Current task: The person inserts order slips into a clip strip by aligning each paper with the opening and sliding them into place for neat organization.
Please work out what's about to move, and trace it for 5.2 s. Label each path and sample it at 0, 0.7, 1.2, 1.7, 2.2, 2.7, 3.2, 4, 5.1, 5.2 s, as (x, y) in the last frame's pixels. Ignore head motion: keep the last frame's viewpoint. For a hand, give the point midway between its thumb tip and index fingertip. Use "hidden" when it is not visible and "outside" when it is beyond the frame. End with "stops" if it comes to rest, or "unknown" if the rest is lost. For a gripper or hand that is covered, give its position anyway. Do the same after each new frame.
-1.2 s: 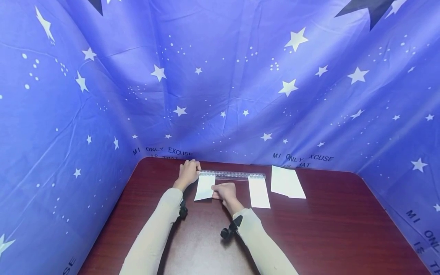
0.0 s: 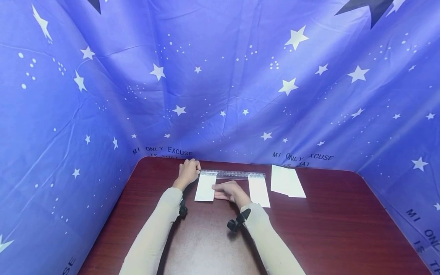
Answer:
right hand: (218, 189) (220, 189) (220, 188) (221, 187) (222, 187) (223, 187) (223, 187) (225, 188) stops

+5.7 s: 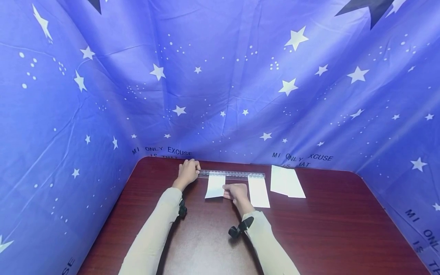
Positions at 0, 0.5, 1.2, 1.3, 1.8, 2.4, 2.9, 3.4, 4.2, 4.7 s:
white paper order slip: (216, 186) (216, 187) (218, 187) (218, 187) (219, 186) (220, 187) (221, 186) (221, 188) (224, 186) (225, 186)

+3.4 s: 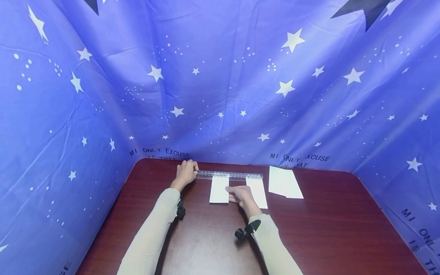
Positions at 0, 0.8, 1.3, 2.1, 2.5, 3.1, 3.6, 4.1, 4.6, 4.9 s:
white paper order slip: (219, 189) (222, 187) (223, 187) (224, 189) (226, 188) (226, 189) (227, 188) stops
right hand: (233, 190) (234, 190) (235, 190) (237, 192) (238, 191) (240, 192) stops

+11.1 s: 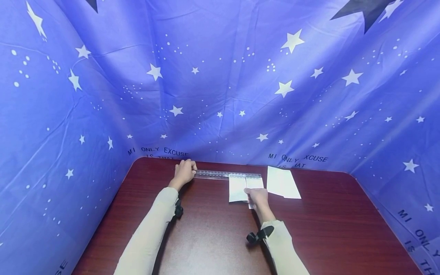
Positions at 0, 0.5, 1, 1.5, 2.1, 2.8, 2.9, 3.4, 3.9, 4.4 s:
right hand: (252, 192) (253, 192) (253, 193) (253, 193) (264, 184) (283, 169) (288, 169) (299, 175) (300, 182) (300, 181)

